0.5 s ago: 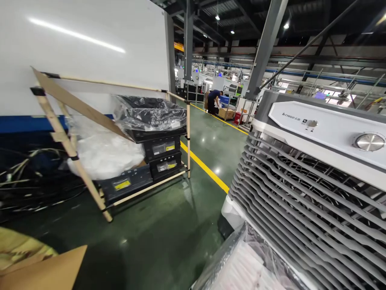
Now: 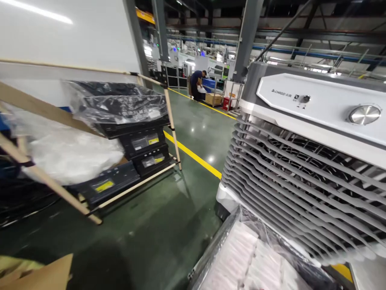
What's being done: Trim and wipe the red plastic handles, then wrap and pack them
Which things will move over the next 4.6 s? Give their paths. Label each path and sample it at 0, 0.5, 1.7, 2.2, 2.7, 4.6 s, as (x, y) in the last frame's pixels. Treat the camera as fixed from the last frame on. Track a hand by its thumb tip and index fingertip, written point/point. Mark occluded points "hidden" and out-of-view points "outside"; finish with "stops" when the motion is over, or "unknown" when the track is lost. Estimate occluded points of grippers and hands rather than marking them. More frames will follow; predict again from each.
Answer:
white wrapping sleeve: hidden outside (254, 269) (264, 286) outside hidden

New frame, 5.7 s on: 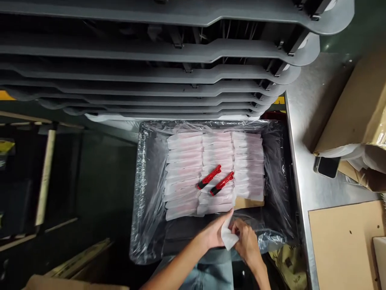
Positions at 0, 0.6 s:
white wrapping sleeve: (228, 232) (231, 208)
left hand: (235, 209)/(234, 220) (232, 200)/(236, 210)
right hand: (234, 239)/(230, 237) (238, 221)/(232, 218)

